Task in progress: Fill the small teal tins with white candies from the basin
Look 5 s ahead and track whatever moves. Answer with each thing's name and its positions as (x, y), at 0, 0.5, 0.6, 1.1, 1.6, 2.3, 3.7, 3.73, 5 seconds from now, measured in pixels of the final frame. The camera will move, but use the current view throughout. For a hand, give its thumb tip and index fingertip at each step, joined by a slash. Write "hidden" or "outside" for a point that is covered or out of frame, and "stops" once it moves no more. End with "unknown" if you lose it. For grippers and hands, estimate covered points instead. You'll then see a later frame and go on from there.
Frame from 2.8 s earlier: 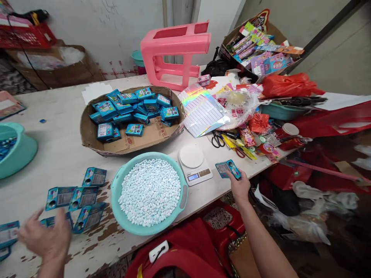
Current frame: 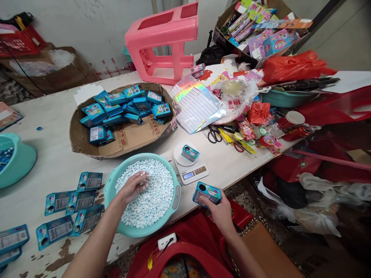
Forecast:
small teal tin: (207, 194) (212, 191) (214, 191) (215, 188) (215, 193) (213, 196) (221, 196) stops
left hand: (147, 175)/(149, 175) (180, 154)/(181, 154) (184, 149)/(187, 150) (188, 147)/(194, 147) (169, 151)/(168, 151) (155, 188)/(157, 186) (190, 145)/(189, 146) (188, 145)/(187, 145) (190, 148)/(192, 150)
right hand: (202, 197)/(207, 192) (206, 193)/(211, 189) (209, 192)/(213, 189) (210, 189)/(214, 185) (211, 193)/(215, 190) (209, 196)/(213, 193) (217, 194)/(221, 193) stops

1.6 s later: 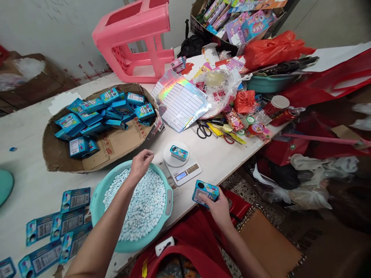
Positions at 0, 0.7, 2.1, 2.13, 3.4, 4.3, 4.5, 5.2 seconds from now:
small teal tin: (179, 153) (179, 153) (179, 153) (179, 153) (180, 154) outside outside outside
small teal tin: (206, 194) (204, 197) (212, 195) (212, 195) (213, 196) (194, 196) (185, 193) (157, 203)
left hand: (153, 156)/(153, 156) (145, 197)/(147, 195) (174, 147)/(175, 148) (172, 147)/(172, 148) (176, 149)/(178, 151) outside outside (150, 212)/(148, 197)
right hand: (201, 194)/(206, 190) (199, 198)/(204, 193) (209, 194)/(213, 191) (209, 194)/(213, 191) (210, 196)/(213, 192) (189, 196)/(199, 196) (177, 195)/(188, 187) (152, 209)/(161, 195)

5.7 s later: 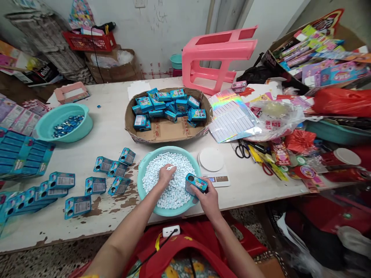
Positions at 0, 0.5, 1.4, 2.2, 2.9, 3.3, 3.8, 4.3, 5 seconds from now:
small teal tin: (197, 184) (181, 184) (173, 186) (183, 182) (183, 181) (175, 178) (177, 176) (176, 174) (174, 173)
left hand: (176, 166)/(175, 169) (167, 163)/(170, 165) (156, 166)/(159, 173) (161, 161)/(165, 165) (165, 166)/(163, 169) (166, 158)/(165, 161) (166, 157)/(167, 161) (165, 153)/(166, 157) (163, 152)/(166, 156)
right hand: (193, 186)/(197, 180) (176, 189)/(179, 181) (163, 197)/(167, 186) (183, 190)/(185, 179) (178, 187)/(183, 179) (174, 182)/(174, 174) (175, 180)/(175, 171) (172, 178)/(174, 169) (171, 177)/(173, 168)

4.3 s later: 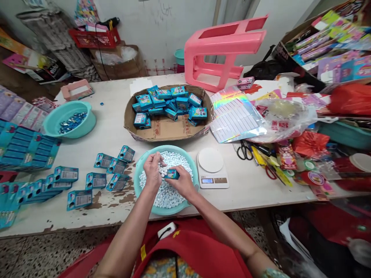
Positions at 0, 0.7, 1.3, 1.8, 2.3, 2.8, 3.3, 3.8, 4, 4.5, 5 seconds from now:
small teal tin: (172, 175) (169, 174) (166, 176) (185, 165) (215, 156) stops
small teal tin: (140, 120) (140, 120) (140, 120) (140, 120) (142, 118) (180, 179) (186, 185) (184, 180) (179, 188) (214, 204) (215, 200)
left hand: (157, 155)/(159, 159) (155, 153)/(159, 158) (150, 157)/(154, 160) (146, 126)/(141, 123) (147, 119)/(138, 116) (173, 159)/(171, 155) (175, 170)/(171, 170) (163, 167)/(162, 168) (163, 167)/(162, 167) (163, 164)/(165, 167) (163, 163)/(164, 166)
right hand: (165, 179)/(167, 171) (164, 179)/(167, 170) (165, 180)/(168, 170) (184, 165)/(188, 157) (212, 154)/(223, 149) (180, 184)/(184, 176) (187, 187)/(189, 178) (187, 179)/(187, 171) (183, 188)/(186, 174) (222, 198)/(220, 199) (216, 204)/(220, 198)

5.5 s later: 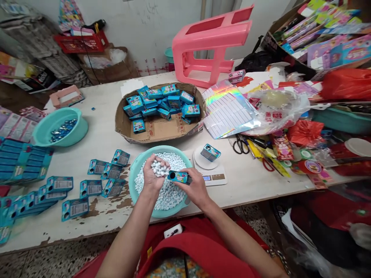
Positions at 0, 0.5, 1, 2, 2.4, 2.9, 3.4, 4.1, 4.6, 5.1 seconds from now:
small teal tin: (179, 177) (173, 176) (174, 178) (180, 173) (179, 175) (172, 179) (170, 182) (169, 179) (170, 179) (218, 200)
left hand: (156, 156)/(158, 162) (157, 155)/(159, 161) (157, 155)/(161, 162) (168, 172)/(163, 171) (156, 165)/(156, 169) (151, 161)/(153, 165) (152, 160)/(155, 165) (151, 159)/(155, 165) (155, 156)/(159, 162) (169, 172)/(166, 168)
right hand: (176, 182)/(180, 173) (169, 181)/(173, 172) (169, 181)/(173, 172) (177, 177)/(182, 169) (174, 179)/(179, 171) (166, 184)/(170, 175) (166, 185)/(170, 176) (165, 184)/(169, 175) (164, 184)/(168, 175) (215, 202)/(219, 197)

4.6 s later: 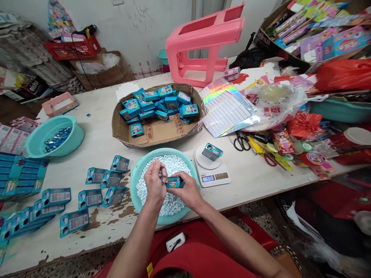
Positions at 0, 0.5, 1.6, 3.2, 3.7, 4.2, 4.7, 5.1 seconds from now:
small teal tin: (212, 152) (212, 152) (188, 162) (210, 153) stops
small teal tin: (174, 183) (225, 200) (213, 194) stops
small teal tin: (136, 130) (136, 130) (136, 130) (140, 126) (179, 189) (201, 204) (229, 202) (242, 206)
left hand: (157, 160)/(162, 167) (172, 175)/(168, 172) (159, 161)/(170, 161) (147, 129)/(137, 126) (173, 174)/(174, 171) (171, 171)/(170, 172) (202, 153)/(203, 154) (209, 148)/(214, 148)
right hand: (168, 190)/(172, 179) (223, 204)/(227, 198) (192, 168)/(192, 159) (234, 162)/(239, 158) (176, 198)/(179, 180) (198, 212)/(200, 200) (226, 203)/(226, 197) (239, 204)/(238, 199)

